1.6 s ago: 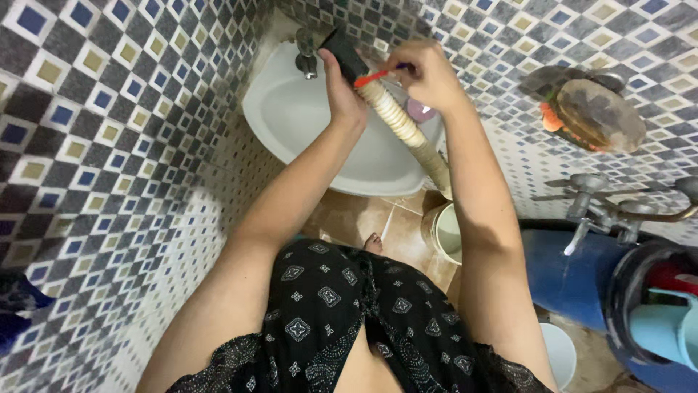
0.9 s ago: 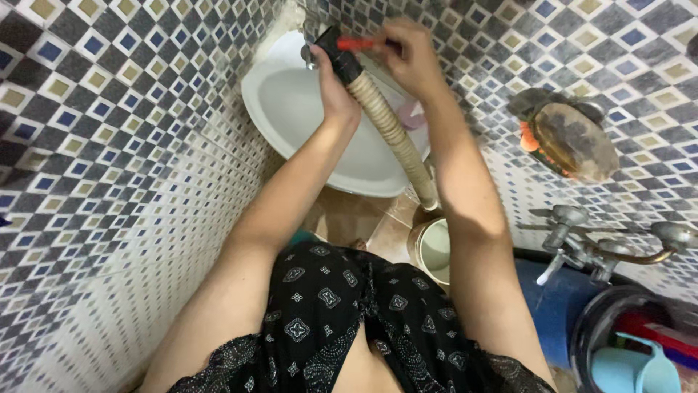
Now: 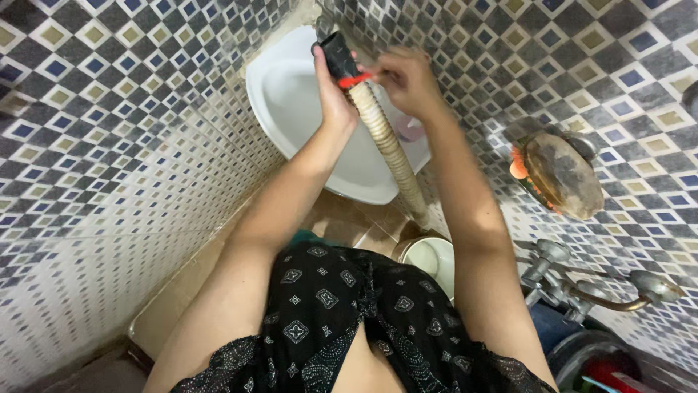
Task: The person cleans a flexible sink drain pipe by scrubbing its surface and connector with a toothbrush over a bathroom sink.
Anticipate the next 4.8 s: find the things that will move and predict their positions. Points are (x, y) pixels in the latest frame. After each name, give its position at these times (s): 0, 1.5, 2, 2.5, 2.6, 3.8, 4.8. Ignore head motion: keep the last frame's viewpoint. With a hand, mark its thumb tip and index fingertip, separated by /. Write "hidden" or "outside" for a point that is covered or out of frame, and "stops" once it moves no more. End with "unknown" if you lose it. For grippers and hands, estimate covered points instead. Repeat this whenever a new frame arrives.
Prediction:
ribbed beige drain pipe with black connector: (384, 138) (351, 132) (356, 131) (376, 134) (380, 131) (368, 135) (338, 145)
red toothbrush: (365, 77) (334, 37) (344, 51) (364, 63) (365, 36) (342, 43) (324, 72)
left hand: (311, 50)/(350, 54) (284, 37)/(322, 38) (285, 33)/(321, 32) (301, 36)/(336, 34) (303, 36)/(337, 34) (299, 38)/(316, 43) (271, 34)/(306, 44)
right hand: (371, 80)/(381, 75) (341, 44)/(345, 37) (349, 55)/(351, 50) (371, 70)/(374, 60) (373, 40)/(378, 35) (350, 48)/(348, 41) (327, 76)/(329, 69)

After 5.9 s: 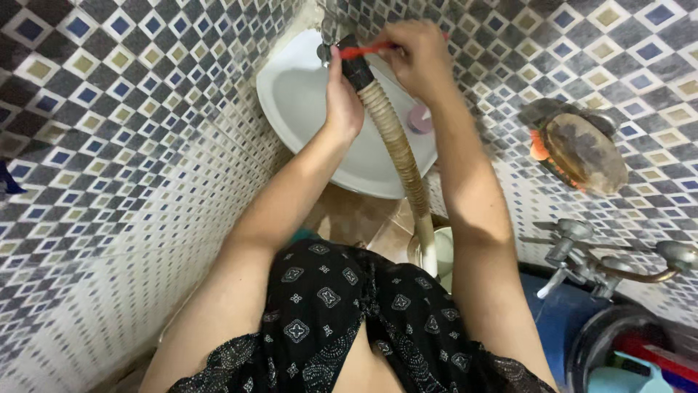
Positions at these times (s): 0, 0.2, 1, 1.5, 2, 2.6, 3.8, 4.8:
ribbed beige drain pipe with black connector: (401, 153) (408, 157) (409, 148) (396, 145) (343, 81) (391, 165) (392, 143) (402, 144)
red toothbrush: (370, 49) (390, 60) (389, 56) (377, 53) (340, 59) (354, 62) (373, 81) (374, 43)
left hand: (331, 49)/(354, 45) (334, 54)/(353, 43) (342, 51)/(350, 56) (327, 54)/(357, 48) (315, 61)/(343, 54) (314, 52)/(348, 53) (324, 54)/(351, 46) (317, 59)/(351, 56)
right hand: (382, 53)/(381, 44) (395, 60)/(395, 52) (390, 64)/(391, 56) (381, 58)/(383, 55) (349, 68)/(351, 62) (356, 68)/(358, 68) (386, 81)/(383, 75) (381, 45)/(385, 39)

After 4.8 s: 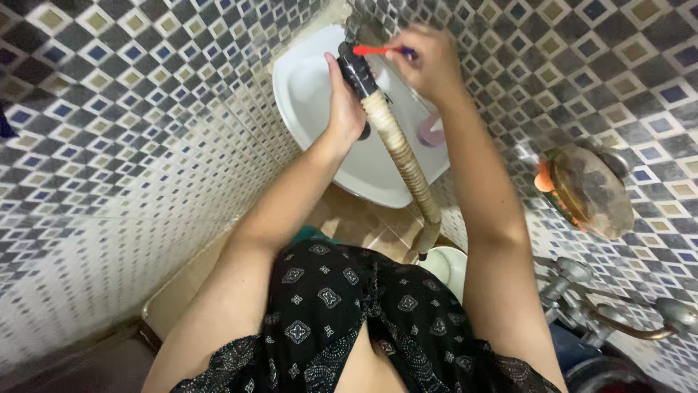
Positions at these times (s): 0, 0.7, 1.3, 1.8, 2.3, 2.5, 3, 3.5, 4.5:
ribbed beige drain pipe with black connector: (401, 155) (373, 148) (370, 155) (370, 154) (383, 157) (388, 159) (404, 163) (408, 156) (348, 76)
red toothbrush: (383, 51) (353, 47) (356, 87) (366, 77) (377, 53) (389, 84) (403, 79) (399, 82) (349, 55)
left hand: (328, 61)/(361, 63) (314, 55)/(340, 55) (318, 57)/(347, 58) (318, 57)/(351, 60) (339, 56)/(365, 54) (339, 58)/(370, 57) (340, 56)/(375, 59) (353, 59)/(369, 60) (321, 45)/(353, 43)
right hand: (389, 54)/(394, 48) (363, 49)/(363, 44) (369, 91)/(364, 83) (377, 78)/(375, 70) (384, 57)/(383, 51) (395, 86)/(393, 80) (402, 85)/(405, 81) (401, 86)/(402, 83) (352, 61)/(359, 61)

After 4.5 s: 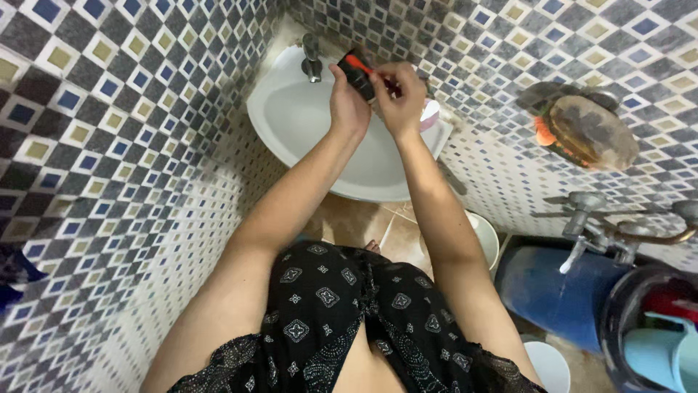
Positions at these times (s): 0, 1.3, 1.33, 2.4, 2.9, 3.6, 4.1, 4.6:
ribbed beige drain pipe with black connector: (363, 87) (365, 82) (365, 82) (426, 142) (421, 145) (387, 142) (385, 148) (388, 151)
red toothbrush: (370, 71) (380, 67) (380, 67) (390, 77) (391, 89) (343, 55) (354, 88) (335, 71)
left hand: (331, 66)/(360, 54) (331, 70)/(360, 57) (331, 70)/(360, 56) (349, 82)/(357, 66) (328, 70)/(353, 55) (301, 68)/(325, 61) stops
right hand: (373, 75)/(381, 74) (383, 70)/(388, 70) (383, 70)/(388, 70) (395, 81)/(395, 72) (399, 90)/(396, 83) (351, 60)/(358, 51) (377, 85)/(359, 79) (350, 66)/(348, 59)

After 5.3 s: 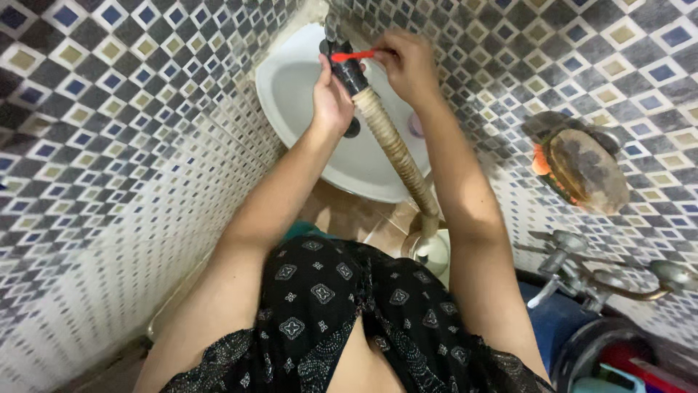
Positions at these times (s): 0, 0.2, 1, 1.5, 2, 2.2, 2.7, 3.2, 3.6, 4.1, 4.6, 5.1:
ribbed beige drain pipe with black connector: (396, 150) (400, 155) (400, 160) (388, 158) (346, 112) (348, 117) (346, 114) (349, 109) (399, 156) (401, 159) (381, 159) (363, 155)
red toothbrush: (362, 55) (382, 90) (375, 74) (365, 88) (340, 71) (344, 71) (338, 77) (343, 78) (366, 65) (371, 81) (366, 89) (333, 48)
left hand: (318, 58)/(347, 51) (323, 65)/(353, 57) (312, 68)/(345, 64) (320, 63)/(333, 61) (306, 68)/(327, 58) (304, 66)/(323, 60) (304, 69)/(326, 61) (304, 69)/(330, 56) (325, 63)/(354, 60) (322, 68)/(352, 68) (306, 63)/(323, 62) (291, 58)/(317, 55)
right hand: (375, 53)/(378, 47) (396, 81)/(394, 73) (393, 74)/(386, 67) (379, 90)/(374, 85) (351, 81)/(350, 75) (353, 83)/(352, 75) (347, 88)/(345, 79) (350, 85)/(352, 77) (382, 70)/(383, 64) (383, 71)/(383, 70) (376, 90)/(371, 80) (349, 51)/(346, 43)

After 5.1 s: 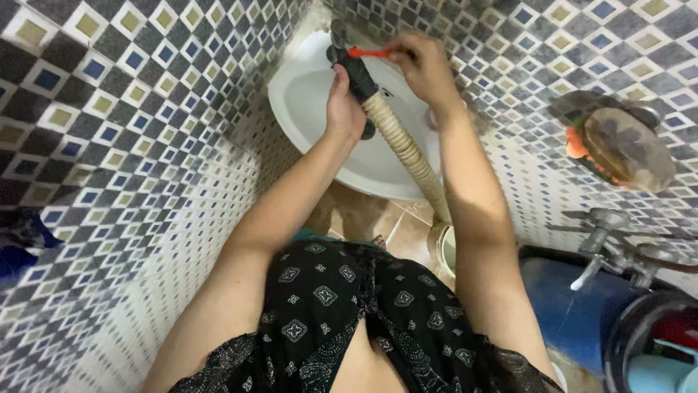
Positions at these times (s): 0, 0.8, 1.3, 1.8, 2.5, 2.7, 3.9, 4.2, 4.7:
ribbed beige drain pipe with black connector: (407, 153) (382, 131) (386, 134) (424, 174) (439, 184) (435, 184) (374, 131) (375, 140) (389, 132)
red toothbrush: (377, 53) (368, 67) (373, 75) (402, 96) (414, 93) (415, 88) (337, 44) (394, 111) (417, 154)
left hand: (334, 67)/(357, 61) (333, 73)/(350, 63) (336, 73)/(358, 63) (358, 74)/(372, 67) (368, 93)/(391, 81) (366, 94)/(391, 83) (296, 63)/(323, 46) (287, 51)/(316, 38) (267, 53)/(295, 32)
right hand: (392, 54)/(390, 47) (377, 79)/(377, 72) (381, 84)/(383, 79) (406, 100)/(406, 99) (420, 97)/(421, 99) (420, 93)/(421, 95) (347, 51)/(350, 48) (372, 142)/(394, 116) (406, 185)/(419, 155)

